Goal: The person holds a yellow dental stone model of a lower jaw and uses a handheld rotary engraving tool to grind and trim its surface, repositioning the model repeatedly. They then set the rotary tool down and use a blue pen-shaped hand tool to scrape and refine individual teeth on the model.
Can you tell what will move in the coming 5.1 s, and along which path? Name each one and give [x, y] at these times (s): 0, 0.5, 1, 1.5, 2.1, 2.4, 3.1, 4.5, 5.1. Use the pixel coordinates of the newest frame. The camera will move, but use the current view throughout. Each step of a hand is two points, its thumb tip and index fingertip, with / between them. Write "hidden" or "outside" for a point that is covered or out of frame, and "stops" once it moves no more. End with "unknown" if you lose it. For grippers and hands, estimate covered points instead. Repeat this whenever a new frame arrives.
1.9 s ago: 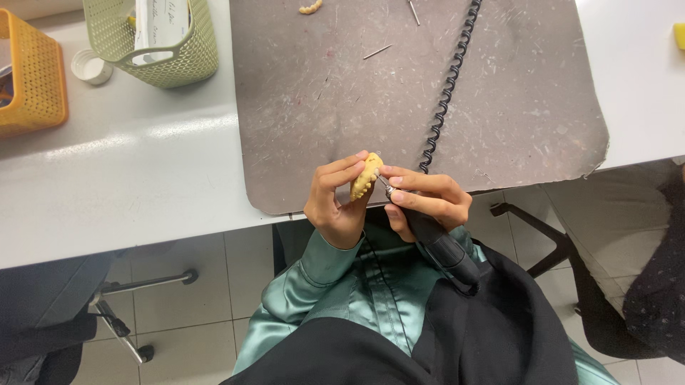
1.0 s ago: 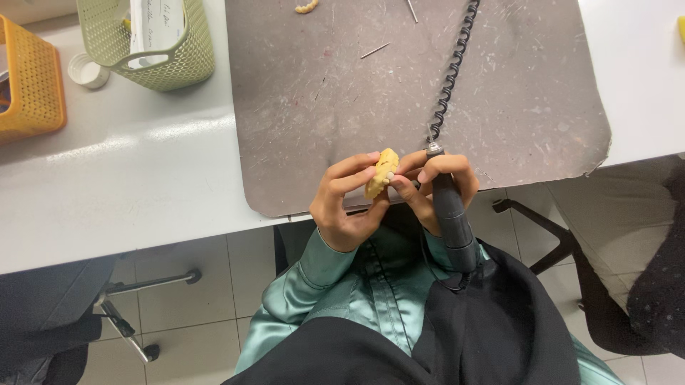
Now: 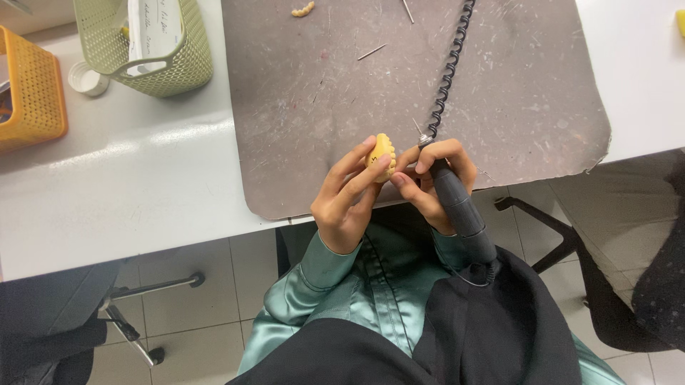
yellow dental stone model: [382, 157] [378, 154] [361, 144] [367, 136] [349, 120] stops
black corded rotary tool: [458, 207] [462, 203] [475, 189] [472, 185] [467, 189] [464, 191] [459, 191] [458, 214] [439, 236]
small ivory tooth crown: [393, 173] [395, 167] [402, 157] [399, 157] [391, 159] [387, 165] [382, 164] [361, 173] [367, 174]
left hand: [385, 175]/[383, 157] [386, 174]/[374, 151] [383, 163]/[350, 132] [371, 158]/[354, 118] [371, 162]/[373, 146] [380, 167]/[380, 159] [379, 166]/[374, 157] [362, 178]/[352, 174] [364, 178]/[357, 169]
right hand: [398, 178]/[423, 163] [400, 173]/[425, 155] [411, 154]/[435, 138] [406, 153]/[430, 140] [399, 158]/[423, 144] [395, 164]/[420, 151] [392, 161]/[414, 149] [403, 194]/[402, 173] [392, 208]/[408, 193]

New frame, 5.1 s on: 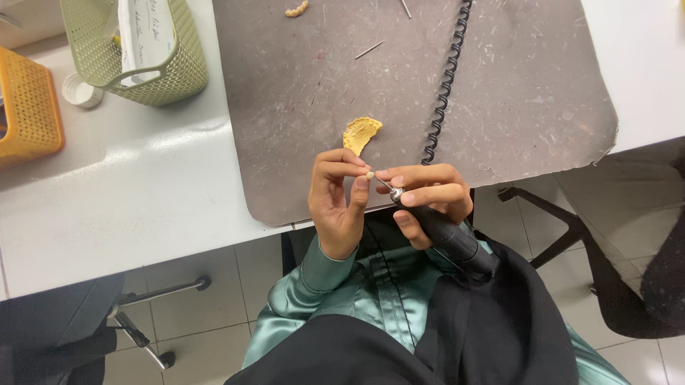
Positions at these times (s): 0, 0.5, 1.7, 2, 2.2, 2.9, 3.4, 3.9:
black corded rotary tool: [445, 234] [447, 229] [420, 69] [406, 59] [398, 60] [406, 52] [416, 56] [416, 76]
small ivory tooth crown: [369, 174] [373, 172] [296, 169] [286, 176] [277, 185] [231, 210] [235, 209] [217, 198]
left hand: [367, 178]/[359, 169] [369, 178]/[361, 170] [296, 175]/[289, 160] [285, 183]/[280, 169] [276, 191]/[271, 178] [233, 215]/[212, 220] [236, 212]/[213, 228] [220, 202]/[202, 197]
right hand: [397, 208]/[412, 192] [397, 203]/[413, 184] [435, 56]/[405, 29] [432, 60]/[389, 26] [425, 71]/[379, 40] [437, 34]/[396, 61] [446, 54]/[397, 54] [436, 80]/[403, 71]

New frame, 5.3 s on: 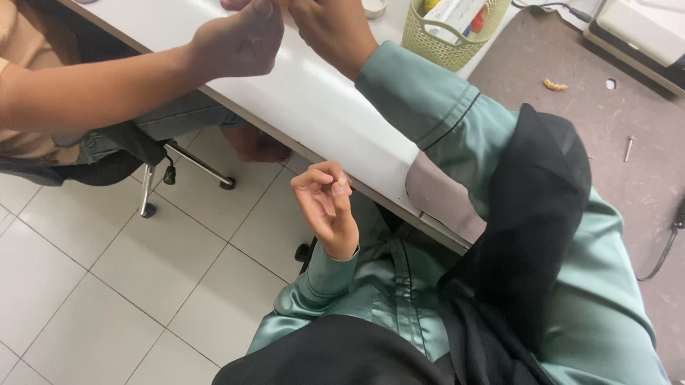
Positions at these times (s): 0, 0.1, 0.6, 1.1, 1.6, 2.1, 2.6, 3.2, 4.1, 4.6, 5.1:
small ivory tooth crown: [342, 181] [356, 186] [446, 232] [479, 280] [481, 285] [474, 277] stops
blue mechanical pencil: hidden hidden [564, 191] [630, 359] [560, 370] [554, 357] stops
left hand: [343, 184]/[329, 177] [355, 189]/[338, 182] [441, 232]/[422, 217] [474, 280]/[461, 255] [477, 286]/[462, 258] [472, 278]/[457, 256] [470, 277]/[454, 256] stops

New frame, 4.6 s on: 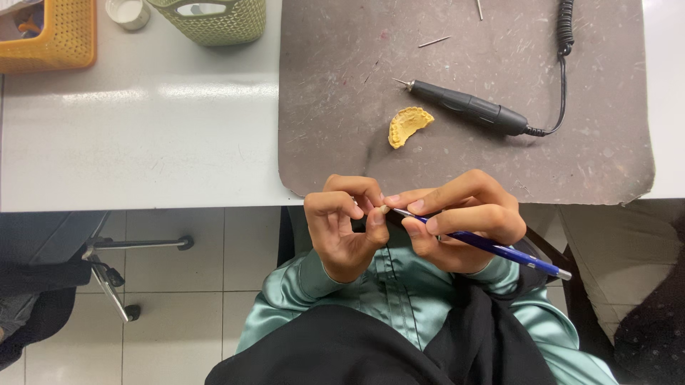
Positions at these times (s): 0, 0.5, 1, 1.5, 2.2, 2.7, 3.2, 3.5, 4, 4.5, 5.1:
blue mechanical pencil: [482, 243] [481, 245] [468, 243] stops

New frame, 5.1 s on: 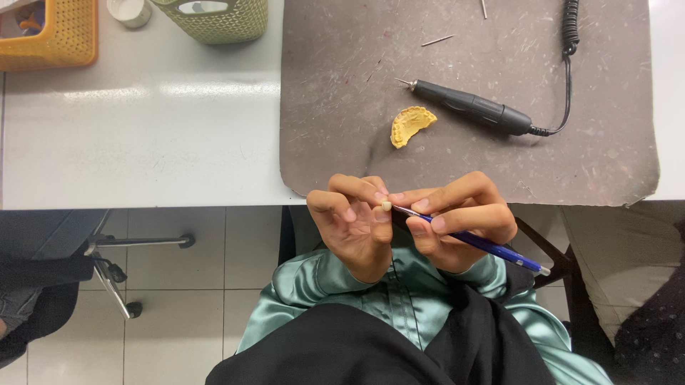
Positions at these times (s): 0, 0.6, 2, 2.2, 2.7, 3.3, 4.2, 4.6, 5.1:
yellow dental stone model: [411, 124] [411, 124] [411, 124] [411, 124] [411, 124] [411, 124] [394, 166] [405, 168] [409, 160]
small ivory tooth crown: [386, 205] [398, 195] [396, 191] [380, 168] [377, 158] [409, 162] [412, 159] [412, 161] [422, 172]
blue mechanical pencil: [471, 240] [490, 232] [501, 220] [564, 144] [472, 119] [481, 134] stops
left hand: [387, 207]/[349, 209] [393, 199]/[360, 190] [392, 194]/[360, 190] [379, 174]/[349, 173] [375, 163]/[348, 164] [403, 166]/[379, 163] [422, 176]/[403, 128] [420, 189]/[408, 128] [430, 178]/[422, 123]
right hand: [415, 220]/[439, 214] [426, 210]/[454, 204] [444, 197]/[469, 183] [474, 152]/[501, 140] [461, 156]/[481, 135] [418, 163]/[421, 148] [423, 159]/[419, 153] [423, 161]/[419, 155] [430, 171]/[430, 163]

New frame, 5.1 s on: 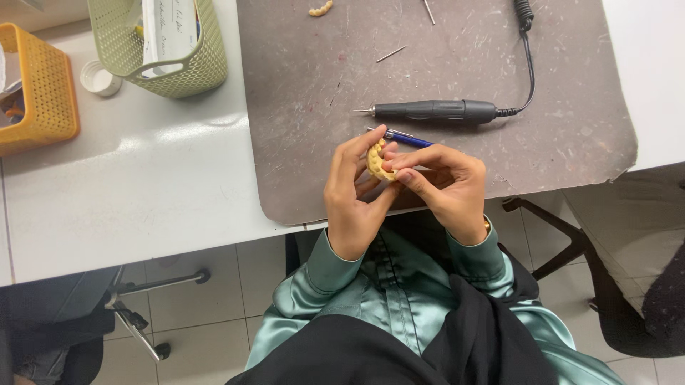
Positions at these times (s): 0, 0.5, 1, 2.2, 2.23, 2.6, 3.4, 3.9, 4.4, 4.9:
yellow dental stone model: [378, 165] [388, 166] [379, 175] [383, 175] [383, 175] [391, 175] [396, 170] [387, 164] [392, 166] [393, 168]
left hand: [403, 178]/[382, 129] [409, 181]/[377, 124] [405, 187]/[374, 147] [393, 188]/[388, 160] [393, 188]/[388, 160] [391, 189]/[387, 167] [390, 180]/[388, 156] [387, 176]/[372, 145] [385, 174]/[381, 136] [386, 178]/[382, 141]
right hand: [403, 171]/[401, 163] [411, 174]/[411, 165] [385, 193]/[400, 160] [397, 176]/[405, 156] [397, 176]/[404, 155] [399, 180]/[418, 154] [402, 181]/[430, 159] [395, 176]/[409, 148] [393, 181]/[409, 155] [393, 181]/[407, 157]

